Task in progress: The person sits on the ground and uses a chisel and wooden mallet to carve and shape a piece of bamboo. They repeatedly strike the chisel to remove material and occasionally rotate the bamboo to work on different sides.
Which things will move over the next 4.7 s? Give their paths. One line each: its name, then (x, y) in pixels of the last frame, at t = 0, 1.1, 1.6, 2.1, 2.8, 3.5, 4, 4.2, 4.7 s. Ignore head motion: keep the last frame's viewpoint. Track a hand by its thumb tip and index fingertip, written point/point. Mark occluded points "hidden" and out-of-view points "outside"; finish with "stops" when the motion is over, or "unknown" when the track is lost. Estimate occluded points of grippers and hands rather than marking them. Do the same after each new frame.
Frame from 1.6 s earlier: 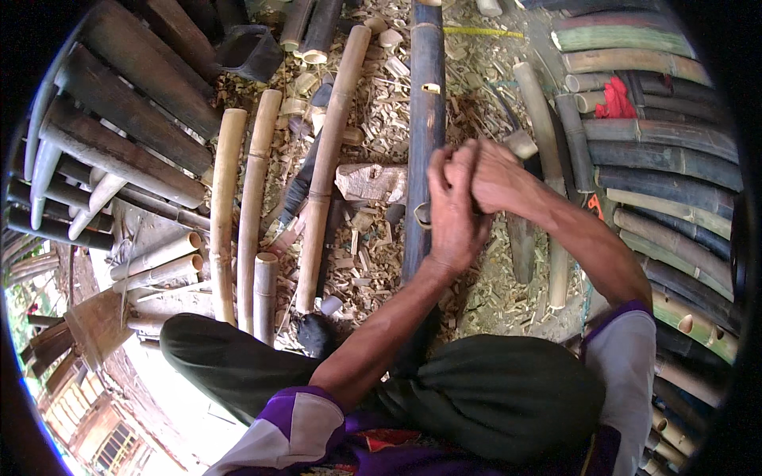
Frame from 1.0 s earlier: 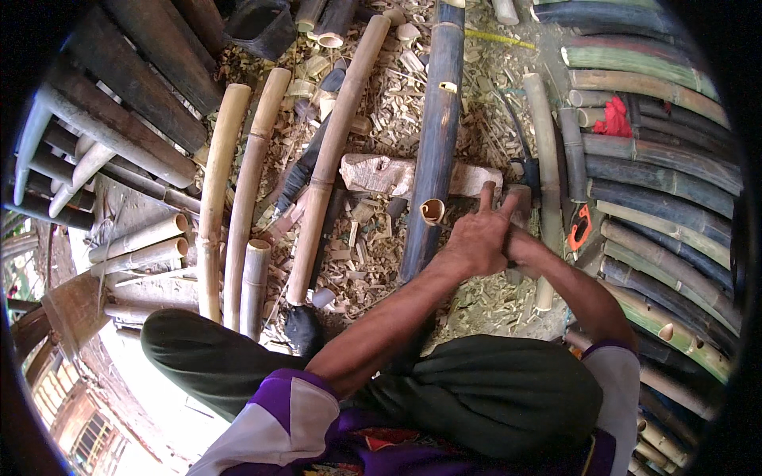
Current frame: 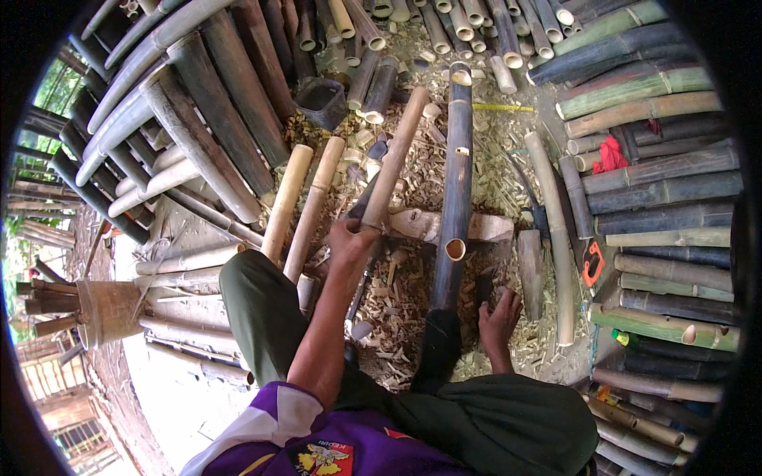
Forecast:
long tan bamboo pole: (381, 196) (581, 280) (594, 253) (592, 249) (586, 233) (617, 200) (577, 224) stops
left hand: (372, 235)/(362, 223) (553, 286)/(553, 255) (551, 266)/(544, 242) (538, 262)/(533, 241) (542, 266)/(549, 240) (600, 234)/(589, 206) (500, 350)/(501, 329) (516, 351)/(516, 331) (515, 317)/(546, 286)
right hand: (485, 304)/(498, 291) (504, 251)/(517, 239) unknown

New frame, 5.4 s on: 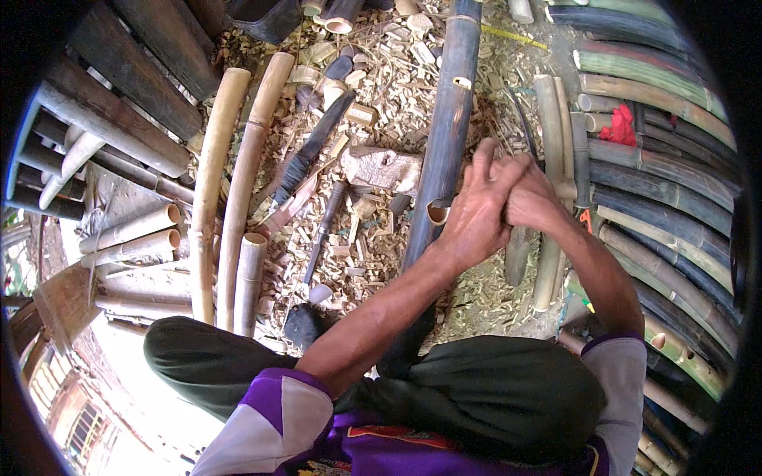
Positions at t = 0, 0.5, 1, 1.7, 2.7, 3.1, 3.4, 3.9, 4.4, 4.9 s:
dark bamboo pole with carved holes: (446, 155) (446, 155) (446, 155) (446, 155) (446, 155) (446, 155) (446, 155) (449, 130) (450, 126) (456, 145)
curved knife with black-wrapped handle: (450, 203) (449, 242) (447, 271) (421, 267) (430, 254) (474, 245) (471, 262) stops
left hand: (501, 214)/(526, 157) (500, 267)/(522, 193) (407, 331)/(397, 273) (395, 307)/(373, 292) (391, 281)/(382, 258) (386, 200)/(392, 154) (384, 178)/(396, 146) (389, 173)/(401, 140) (390, 173)/(398, 143) (340, 186)/(325, 172)
right hand: (484, 202)/(484, 180) (479, 251)/(474, 223) (449, 252)/(430, 247) (417, 236)/(411, 241) (421, 238)/(402, 232) (462, 257)/(477, 242) (420, 268)/(445, 265) (421, 206)/(456, 202) (419, 225)/(446, 222) (413, 227)/(437, 231)

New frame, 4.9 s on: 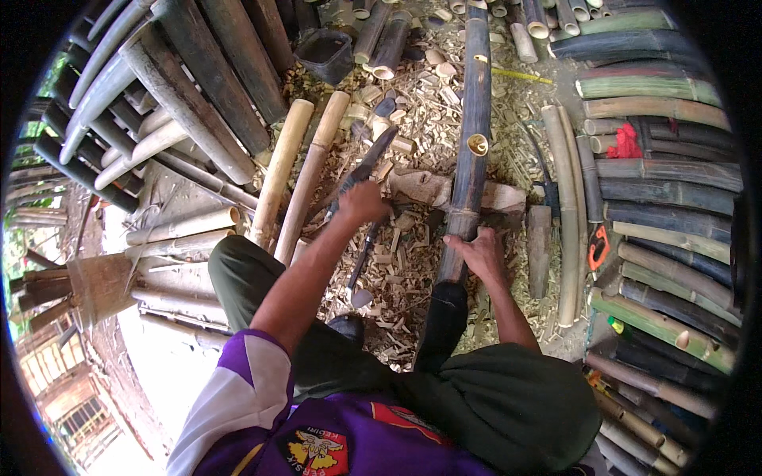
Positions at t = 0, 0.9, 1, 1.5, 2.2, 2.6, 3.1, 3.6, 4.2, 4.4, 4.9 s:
chisel with wooden handle: (367, 248) (515, 234) (529, 241) (564, 261) (460, 269) (440, 243) (490, 144) (502, 172) (500, 179) (500, 179) (517, 218)
left hand: (383, 206)/(370, 195) (464, 260)/(441, 241) (474, 263)/(460, 256) (471, 265)/(454, 255) (466, 283)/(482, 261) (457, 245)/(449, 248) (525, 168)/(521, 158) (529, 186)/(516, 196) (525, 196)/(510, 202) (522, 196)/(515, 202) (527, 232)/(521, 226)
right hand: (446, 240)/(467, 245) (518, 236)/(517, 232) (509, 229)/(509, 227) (543, 256)/(544, 254) (452, 234)/(469, 222) (430, 239)/(456, 231) (531, 257)/(556, 254) (523, 272)/(542, 265) stops

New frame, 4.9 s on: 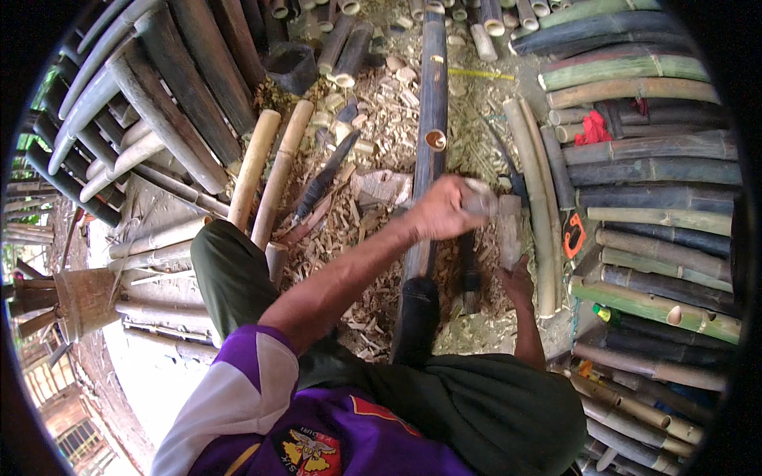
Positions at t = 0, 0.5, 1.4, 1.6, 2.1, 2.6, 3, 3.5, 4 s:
chisel with wooden handle: (474, 205) (465, 184) (468, 196) (460, 170) (463, 171) (462, 173) (473, 171) (494, 160) (455, 278)
wooden club mallet: (510, 236) (608, 122) (612, 108) (611, 174) (601, 191) (511, 124) (611, 184) (610, 136) (556, 295)
left hand: (487, 219)/(481, 215) (482, 198)/(475, 198) (487, 203)/(475, 209) (484, 184)/(471, 191) (485, 187)/(469, 195) (483, 180)/(473, 185) (489, 189)/(474, 194) (505, 187)/(496, 186) (456, 290)/(478, 275)
right hand: (501, 270)/(519, 257) (563, 224)/(597, 171) (581, 210)/(592, 154) (582, 252)/(598, 197) (578, 262)/(590, 216) (518, 164)/(534, 135) (580, 244)/(591, 207) (563, 186)/(591, 162) (530, 322)/(525, 308)

